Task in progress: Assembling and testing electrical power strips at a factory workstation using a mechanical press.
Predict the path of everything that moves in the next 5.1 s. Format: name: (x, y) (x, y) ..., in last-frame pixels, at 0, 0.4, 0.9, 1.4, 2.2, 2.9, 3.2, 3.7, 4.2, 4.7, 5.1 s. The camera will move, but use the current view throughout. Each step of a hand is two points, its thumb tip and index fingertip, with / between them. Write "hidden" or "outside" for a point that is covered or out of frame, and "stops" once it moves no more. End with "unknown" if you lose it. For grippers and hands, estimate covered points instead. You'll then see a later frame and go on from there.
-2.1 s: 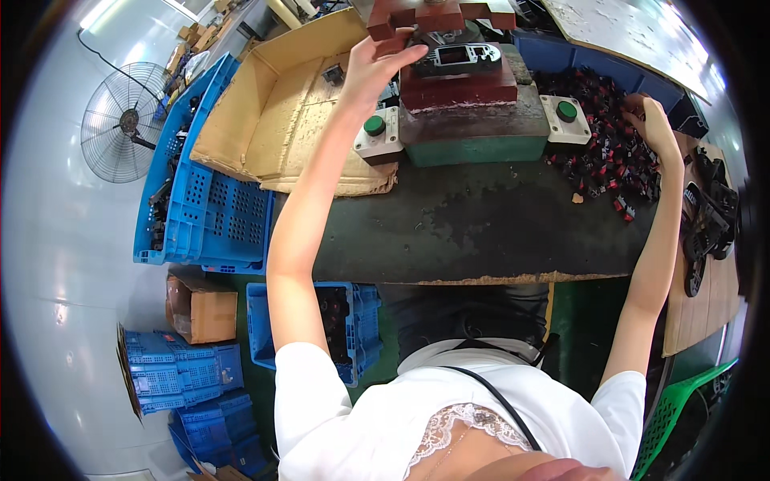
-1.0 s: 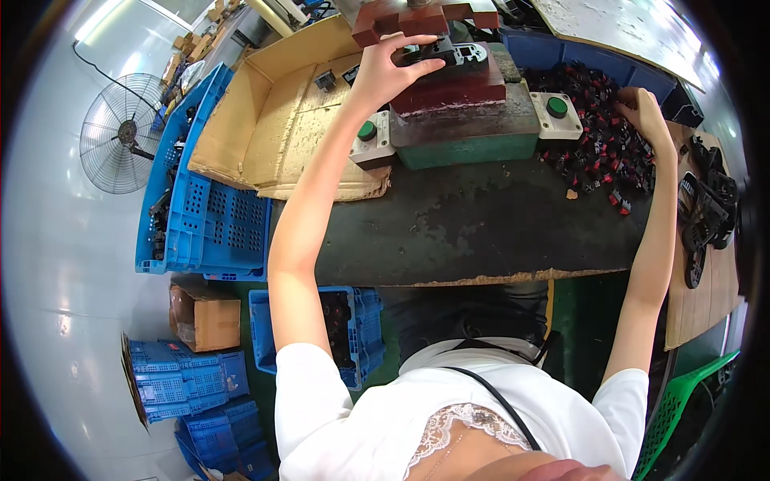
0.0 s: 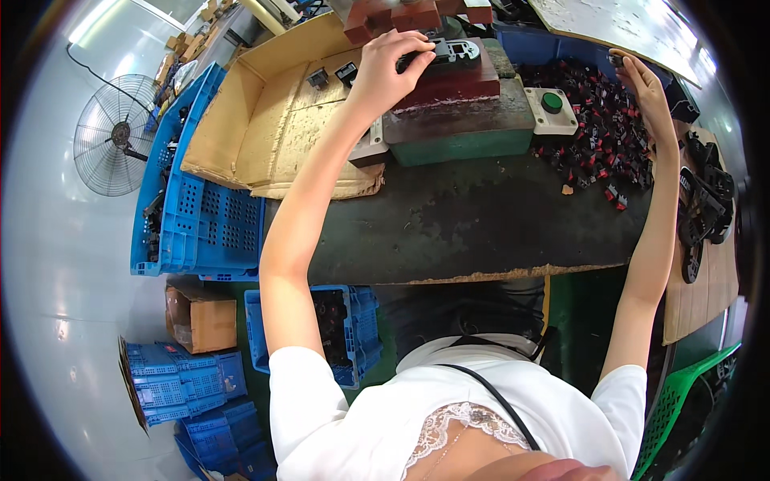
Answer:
black oval power strip faceplate: (443, 54) (443, 54) (443, 54) (443, 54) (443, 54) (443, 54) (443, 54) (443, 54) (441, 57) (436, 86) (406, 103)
black square socket module: (436, 48) (437, 49) (432, 52) (432, 52) (432, 52) (432, 52) (432, 52) (432, 52) (432, 54) (426, 95) (389, 109)
small red rocker switch: (617, 60) (602, 59) (581, 62) (463, 40) (451, 48) (454, 51) (454, 51) (454, 51) (457, 49) (462, 89) (417, 96)
black oval power strip faceplate: hidden hidden hidden hidden hidden hidden hidden hidden (683, 192) (693, 170) (704, 169)
left hand: (433, 59)/(432, 50) (436, 63)/(433, 51) (369, 104)/(367, 88) (368, 127)/(366, 119) (370, 124)/(367, 121) (375, 130)/(363, 128) (369, 132)/(359, 131) (352, 127)/(351, 118) (431, 77)/(414, 46) (429, 109)/(414, 77) (412, 134)/(371, 89)
right hand: (625, 59)/(610, 53) (613, 62)/(598, 48) (587, 72)/(579, 54) (492, 42)/(485, 33) (487, 42)/(482, 36) (557, 105)/(566, 100) (552, 108)/(561, 104) (633, 151)/(634, 139) (679, 203)/(683, 195) (700, 190)/(703, 186) (716, 165)/(717, 162)

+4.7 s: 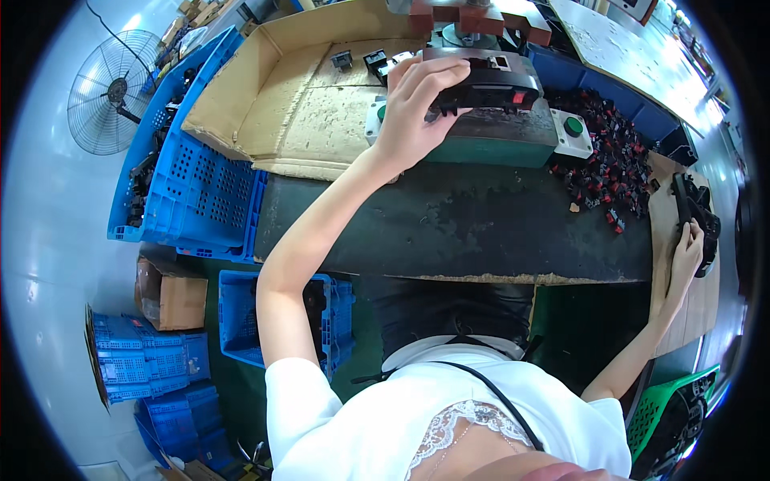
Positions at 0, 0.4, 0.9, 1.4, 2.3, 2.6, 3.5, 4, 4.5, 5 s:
black oval power strip faceplate: (481, 89) (455, 99) (403, 136) (356, 162) hidden hidden hidden hidden hidden hidden
black square socket module: (479, 95) (452, 99) (399, 129) (350, 158) hidden hidden hidden hidden hidden hidden
small red rocker switch: (519, 97) (491, 93) (430, 118) (373, 142) hidden hidden hidden hidden hidden hidden
black oval power strip faceplate: (683, 207) (694, 207) (512, 84) (493, 57) (475, 62) stops
black square socket module: (342, 60) (342, 60) (342, 60) (342, 60) (342, 60) (342, 60) (340, 67) (317, 63) (408, 41) (466, 46)
left hand: (465, 109)/(464, 76) (453, 129)/(424, 77) (412, 162)/(378, 122) (372, 189)/(332, 147) (263, 322)/(241, 302) (303, 145)/(313, 135) (348, 73)/(350, 60) (334, 66)/(316, 60) (407, 45)/(396, 24) (479, 62)/(464, 38)
right hand: (687, 225)/(690, 222) (705, 205)/(707, 203) (549, 84)/(535, 58) (498, 66)/(493, 43) (575, 89)/(566, 63) (621, 100)/(615, 87) (638, 109)/(637, 101) (645, 141)/(643, 132) (628, 144)/(632, 129) (630, 140)/(633, 127)

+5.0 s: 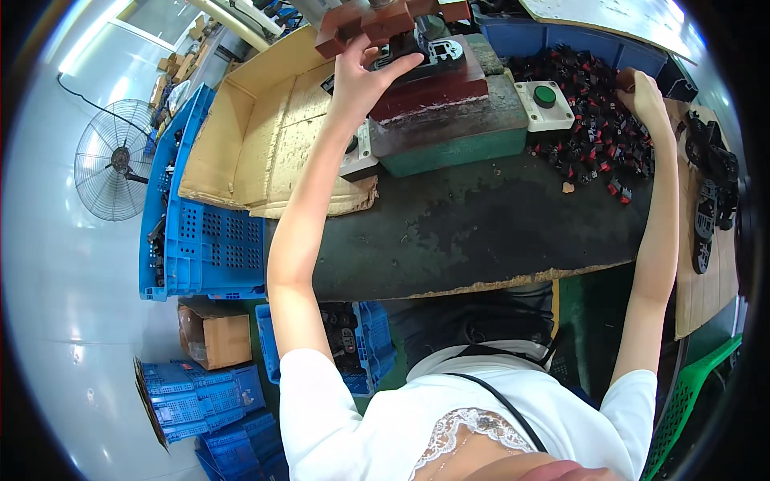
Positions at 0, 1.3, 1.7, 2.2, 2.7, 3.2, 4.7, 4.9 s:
black square socket module: (405, 46) (416, 52) stops
small red rocker switch: hidden (623, 47) (625, 45) (566, 64) (447, 40) (447, 42) (443, 47) (443, 47)
left hand: (421, 59)/(402, 37) (418, 65)/(411, 35) (363, 80)/(360, 68) (362, 139)/(355, 129) (365, 140)/(356, 138) (365, 137)/(356, 139) (352, 152)/(341, 141) (353, 151)/(342, 142)
right hand: (625, 91)/(625, 75) (619, 50)/(617, 36) (626, 56)/(618, 29) (585, 70)/(564, 46) (460, 44)/(454, 32) (458, 46)/(453, 36) (553, 108)/(561, 98) (548, 106)/(557, 96)

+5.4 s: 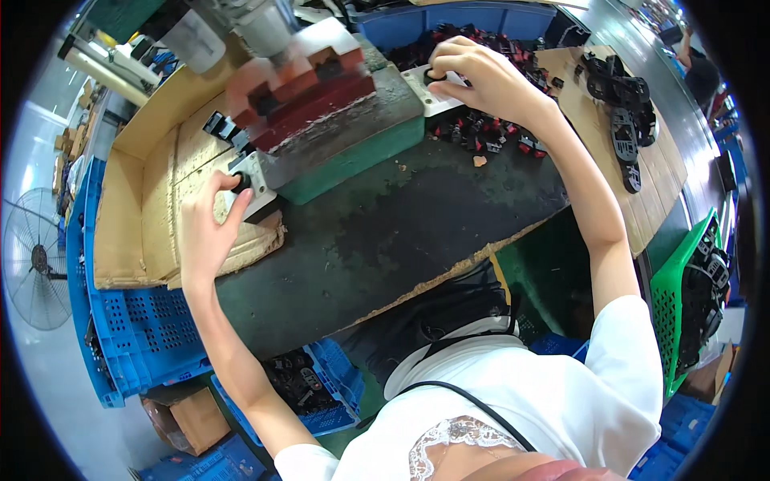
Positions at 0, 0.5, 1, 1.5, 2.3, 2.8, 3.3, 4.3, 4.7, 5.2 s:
black oval power strip faceplate: (302, 73) (302, 73) (296, 72) (304, 110) (311, 131) (273, 163) (210, 341) hidden hidden hidden
black square socket module: (299, 65) (299, 65) (294, 70) (306, 118) (308, 127) (264, 158) (202, 347) hidden hidden hidden
small red rocker switch: (322, 53) (322, 53) (321, 53) (346, 91) (346, 92) (298, 120) (195, 338) hidden hidden hidden
left hand: (246, 191)/(234, 183) (246, 158)/(238, 146) (302, 101)/(275, 72) (301, 137)/(265, 111) (325, 177)/(266, 123) (291, 207)/(230, 157) (242, 357)/(190, 335) (238, 422)/(221, 429) (203, 399)/(202, 399) (211, 122)/(198, 115)
right hand: (436, 86)/(445, 74) (444, 84)/(433, 60) (444, 85)/(438, 68) (441, 88)/(436, 66) (440, 87)/(437, 66) (446, 84)/(435, 61) (448, 69)/(441, 53) (449, 56)/(437, 44) (447, 67)/(440, 52) (442, 78)/(433, 60)

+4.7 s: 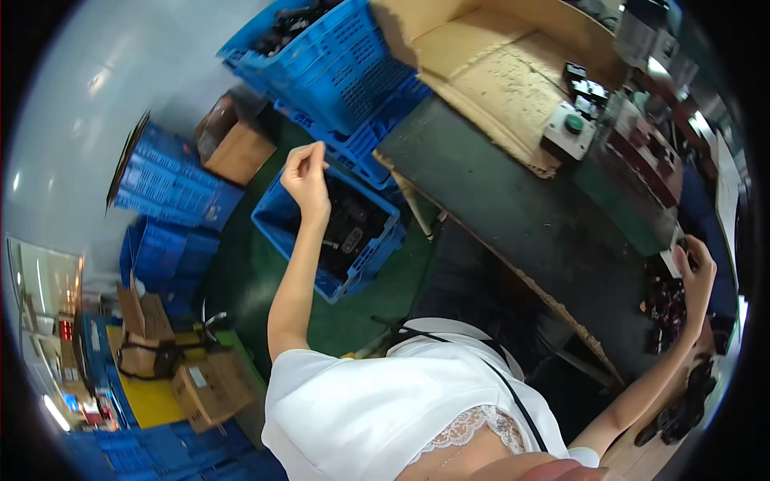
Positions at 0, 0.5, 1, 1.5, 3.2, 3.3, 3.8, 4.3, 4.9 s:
black oval power strip faceplate: (663, 422) (663, 422) (663, 422) (663, 422) (669, 166) (646, 141) (654, 144) stops
black square socket module: hidden (569, 72) (550, 64) (543, 44) (562, 84) (560, 80) (593, 101) (665, 139) (660, 135)
left hand: (321, 146)/(321, 146) (568, 64)/(564, 48) (545, 66)/(549, 56) (535, 55)/(535, 41) (551, 97)/(545, 82) (551, 95)/(542, 81) (586, 117)/(580, 84) (656, 139)/(659, 120) (654, 139)/(657, 117)
right hand: (683, 249)/(688, 238) (679, 251)/(687, 238) (676, 256)/(684, 242) (671, 250)/(680, 239) (657, 191)/(671, 158) (645, 161)/(646, 128) (673, 186)/(682, 156) (716, 263)/(716, 259) (691, 266)/(696, 255)

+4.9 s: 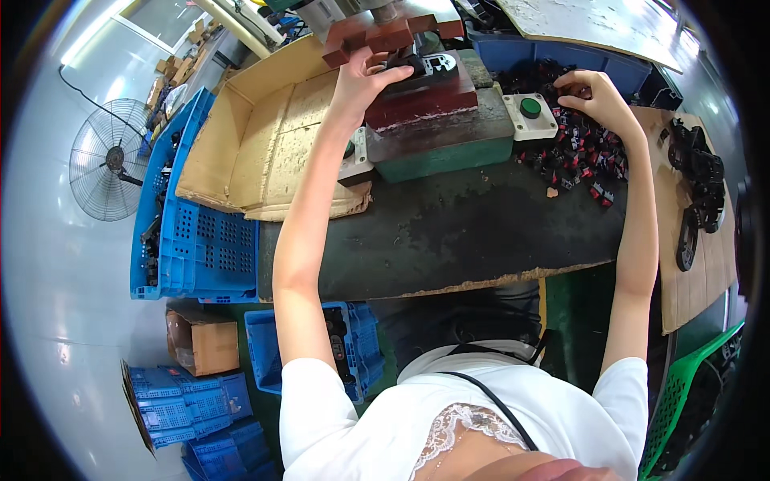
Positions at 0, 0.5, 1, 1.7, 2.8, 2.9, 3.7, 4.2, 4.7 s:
small red rocker switch: hidden (564, 86) (550, 81) (529, 75) (429, 60) stops
left hand: (410, 71)/(400, 49) (414, 74)/(412, 57) (353, 89)/(355, 80) (355, 153)/(353, 140) (359, 147)/(349, 145) (359, 147)/(350, 145) (354, 148)/(352, 150) (348, 153)/(343, 150) (347, 144)/(339, 146)
right hand: (564, 99)/(559, 86) (563, 93)/(567, 80) (555, 87)/(553, 79) (545, 72)/(524, 60) (456, 56)/(447, 51) (457, 56)/(447, 52) (546, 111)/(539, 101) (538, 115)/(535, 108) (605, 108)/(603, 96)

